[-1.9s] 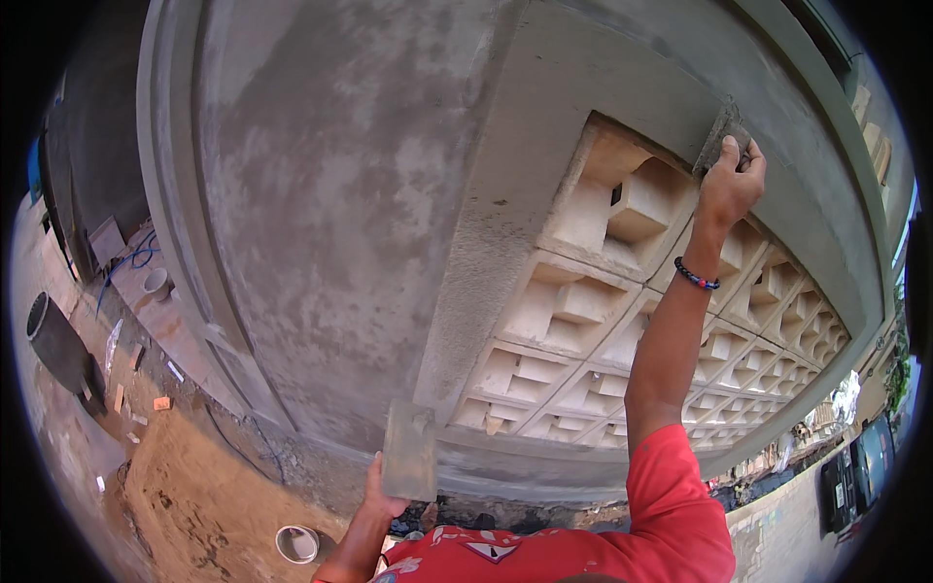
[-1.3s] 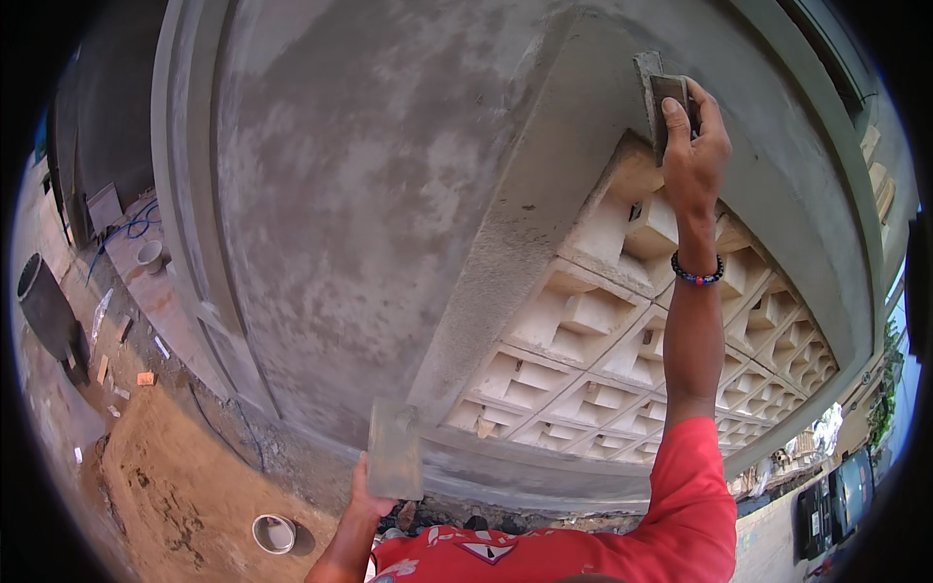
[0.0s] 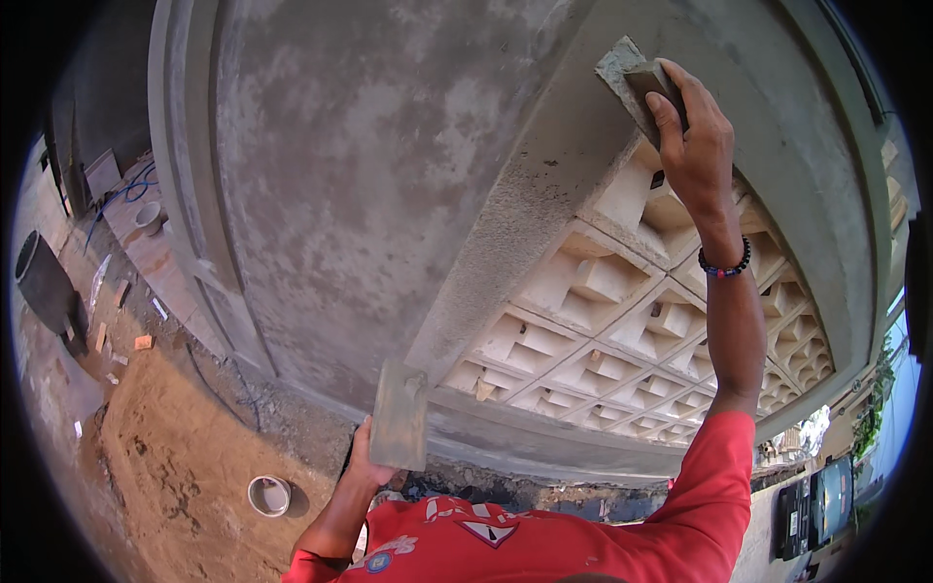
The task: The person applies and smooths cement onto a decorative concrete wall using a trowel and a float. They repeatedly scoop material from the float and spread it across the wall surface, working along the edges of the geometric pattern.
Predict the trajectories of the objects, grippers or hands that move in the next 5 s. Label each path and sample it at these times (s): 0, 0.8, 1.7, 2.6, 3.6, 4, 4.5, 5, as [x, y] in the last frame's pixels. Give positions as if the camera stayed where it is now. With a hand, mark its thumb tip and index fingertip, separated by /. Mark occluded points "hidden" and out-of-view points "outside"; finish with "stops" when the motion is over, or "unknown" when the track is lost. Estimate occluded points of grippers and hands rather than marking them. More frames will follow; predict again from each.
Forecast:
small cement-covered trowel with a wooden handle: [639, 85] [640, 13] [676, 65] [647, 24] [653, 29] [578, 119] [580, 66] [658, 34]
right hand: [651, 103]/[658, 68] [656, 27]/outside [687, 75]/[697, 51] [659, 34]/[677, 20] [672, 41]/[670, 11] [612, 108]/[600, 73] [610, 81]/[599, 47] [671, 47]/[674, 15]

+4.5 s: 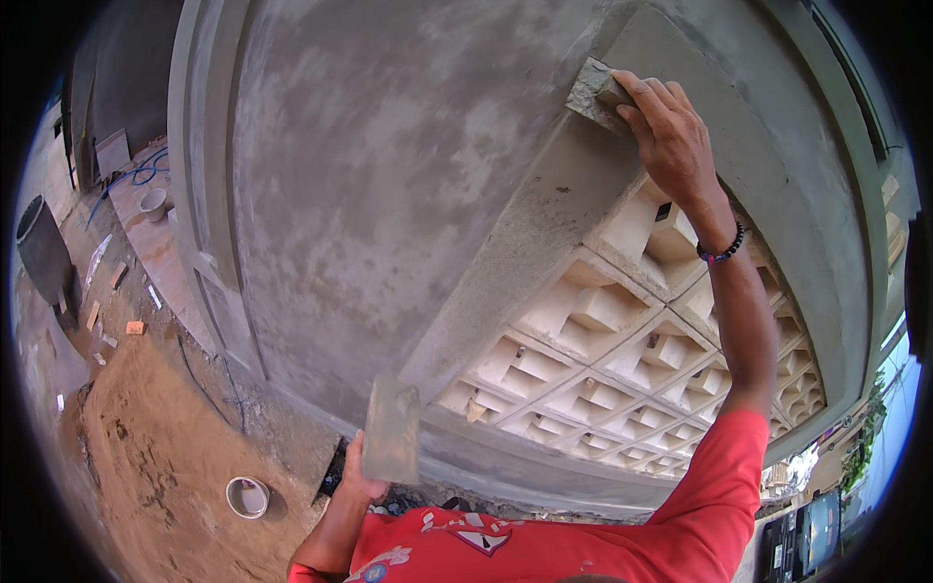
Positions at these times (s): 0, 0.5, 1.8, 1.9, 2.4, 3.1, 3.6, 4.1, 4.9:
small cement-covered trowel with a wooden handle: [602, 96] [679, 70] [574, 310] [581, 304] [539, 224] [528, 262] [555, 205] [519, 253] [685, 82]
large rectangular plastering float: [392, 431] [391, 433] [439, 408] [441, 406] [445, 414] [443, 423] [438, 429] stops
left hand: [358, 429]/[389, 422] [355, 429]/[388, 424] [397, 402]/[437, 392] [403, 401]/[441, 391] [407, 407]/[446, 400] [406, 414]/[444, 410] [406, 420]/[441, 417] stops
right hand: [629, 113]/[622, 79] [690, 84]/[695, 53] [599, 306]/[574, 278] [604, 297]/[590, 270] [563, 237]/[562, 217] [554, 267]/[549, 241] [582, 228]/[582, 199] [547, 262]/[543, 232] [690, 88]/[697, 61]

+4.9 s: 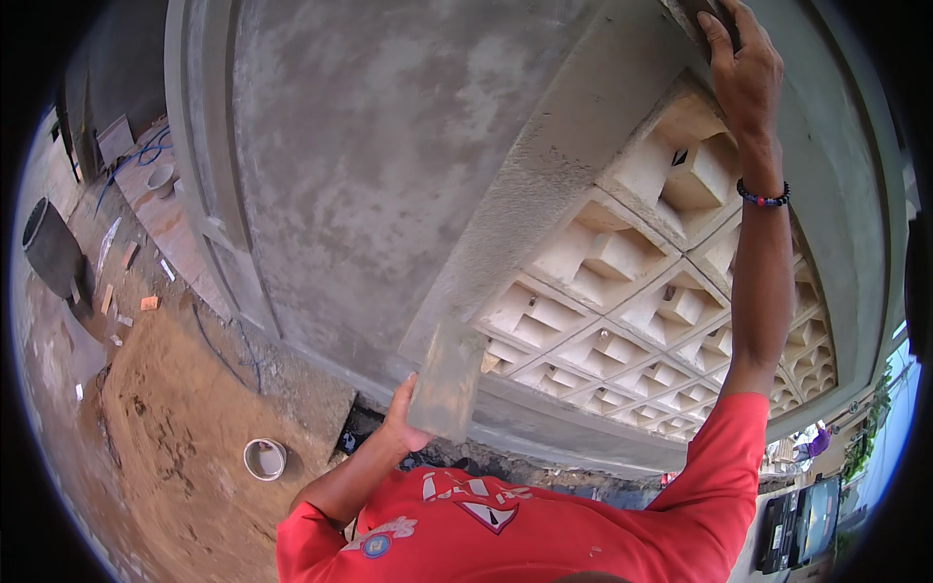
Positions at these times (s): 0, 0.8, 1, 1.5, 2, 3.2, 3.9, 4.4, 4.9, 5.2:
small cement-covered trowel with a wooden handle: [697, 20] [665, 10] [553, 136] [722, 13] [595, 69] [531, 191] [659, 117] [579, 224] [670, 133] [633, 70]
large rectangular plastering float: [448, 380] [445, 379] [440, 378] [427, 375] [425, 372] [426, 379] [414, 385] stops
right hand: [703, 27]/[708, 1] [680, 12]/outside [580, 156]/[574, 126] [738, 4]/outside [624, 75]/[622, 50] [556, 191]/[551, 171] [673, 125]/[670, 111] [586, 222]/[588, 209] [676, 154]/[696, 138] [638, 105]/[653, 82]

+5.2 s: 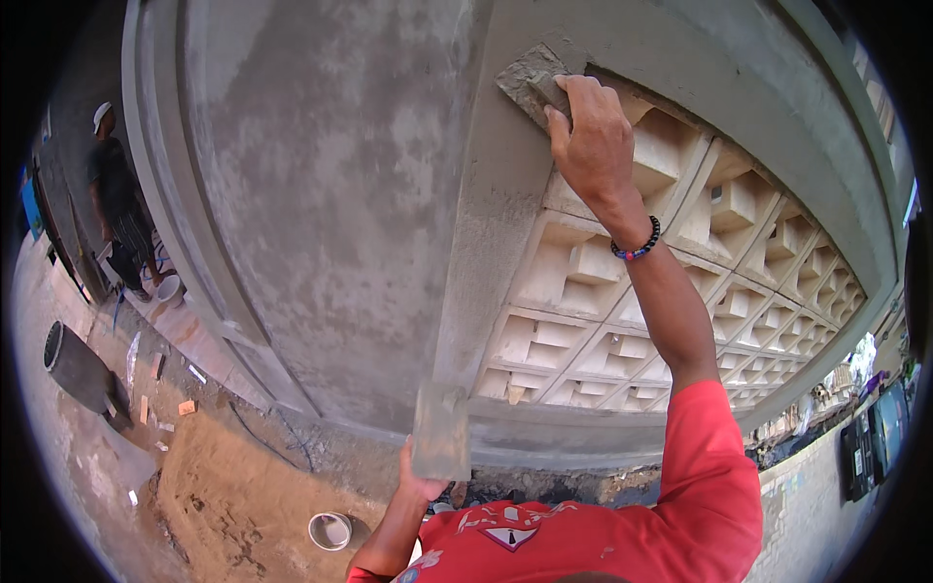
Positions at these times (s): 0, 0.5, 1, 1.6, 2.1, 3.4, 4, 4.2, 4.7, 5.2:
small cement-covered trowel with a wooden handle: [536, 87] [557, 41] [607, 136] [585, 128] [616, 99] [484, 137] [631, 116] [704, 102] [553, 71] [675, 83]
large rectangular plastering float: [440, 433] [439, 430] [435, 433] [440, 431] [449, 426] [432, 432] [426, 430] [431, 429] [449, 415] [439, 419]
left hand: [410, 431]/[438, 420] [410, 429]/[437, 418] [403, 437]/[432, 424] [411, 431]/[437, 418] [419, 429]/[448, 417] [402, 436]/[430, 423] [399, 429]/[425, 417] [399, 428]/[429, 418] [423, 414]/[446, 408] [413, 414]/[439, 406]
right hand: [554, 119]/[559, 91] [584, 59]/[579, 29] [621, 144]/[616, 127] [590, 135]/[588, 118] [623, 111]/[632, 84] [522, 145]/[508, 113] [647, 129]/[643, 105] [724, 108]/[712, 96] [595, 90]/[611, 73] [679, 88]/[701, 83]

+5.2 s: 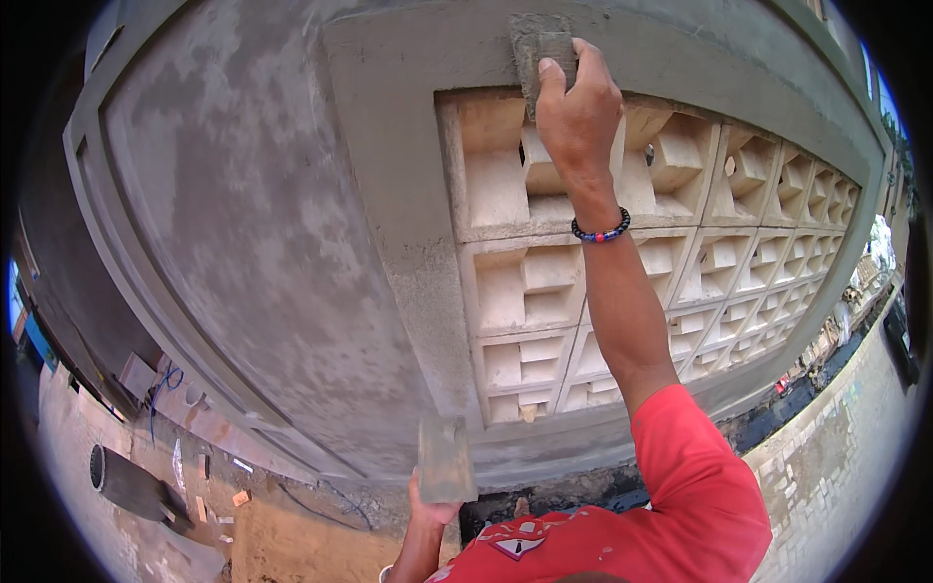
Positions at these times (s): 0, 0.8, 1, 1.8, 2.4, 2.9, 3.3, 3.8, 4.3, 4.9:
small cement-covered trowel with a wooden handle: [542, 61] [461, 41] [303, 116] [361, 152] [389, 228] [427, 300] [663, 165] [741, 147] [672, 111] [789, 146]
large rectangular plastering float: [446, 461] [438, 465] [442, 461] [437, 469] [438, 472] [444, 468] [452, 476] [465, 475] [480, 470] [485, 467]
left hand: [421, 461]/[442, 449] [413, 468]/[435, 453] [413, 470]/[437, 454] [408, 477]/[434, 460] [414, 476]/[436, 461] [416, 473]/[438, 461] [430, 477]/[448, 467] [443, 477]/[461, 466] [457, 474]/[476, 462] [461, 468]/[478, 458]
right hand: [548, 65]/[572, 46] [471, 42]/[494, 18] [324, 108]/[335, 76] [391, 134]/[368, 116] [425, 217]/[397, 194] [457, 288]/[445, 267] [676, 184]/[668, 153] [745, 156]/[743, 151] [680, 115]/[674, 111] [796, 141]/[804, 138]

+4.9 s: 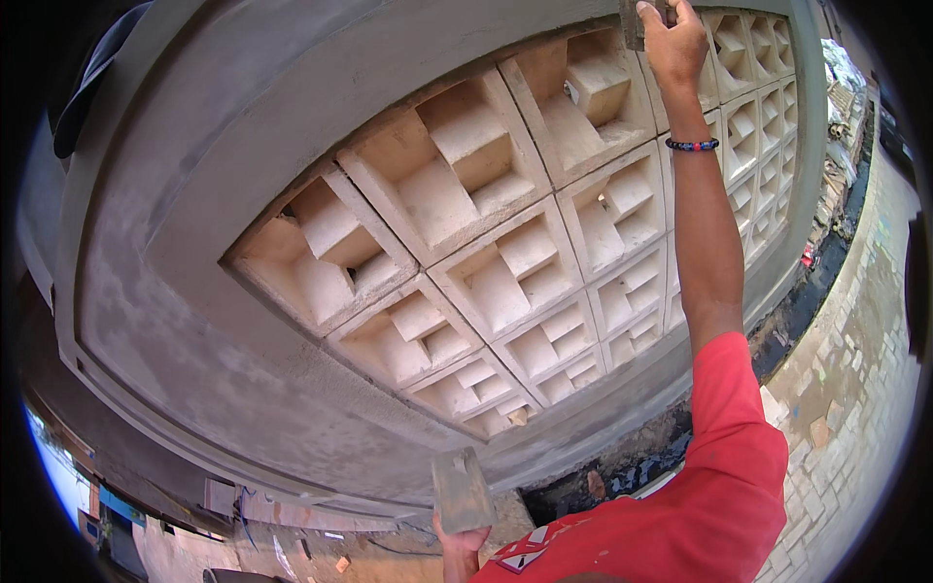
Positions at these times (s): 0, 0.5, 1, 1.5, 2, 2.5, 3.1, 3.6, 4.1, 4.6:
small cement-covered trowel with a wooden handle: [641, 17] [495, 55] [454, 44] [649, 26] [428, 117] [541, 23] outside [303, 224] [267, 229] [335, 159]
large rectangular plastering float: [462, 490] [475, 468] [478, 463] [476, 469] [477, 454] [470, 468] [449, 476] [450, 484] [428, 507] [428, 504]
left hand: [441, 496]/[453, 484] [453, 475]/[471, 462] [455, 472]/[475, 458] [454, 473]/[471, 460] [456, 465]/[473, 452] [449, 475]/[468, 460] [433, 487]/[446, 471] [430, 493]/[445, 477] [414, 517]/[423, 501] [412, 514]/[422, 498]
right hand: [644, 6]/outside [529, 48]/[536, 23] [488, 57]/[495, 31] [663, 29]/[655, 26] [457, 109]/[451, 102] [544, 3]/outside outside [300, 237]/[312, 190] [266, 245]/[279, 217] [335, 167]/[352, 146]

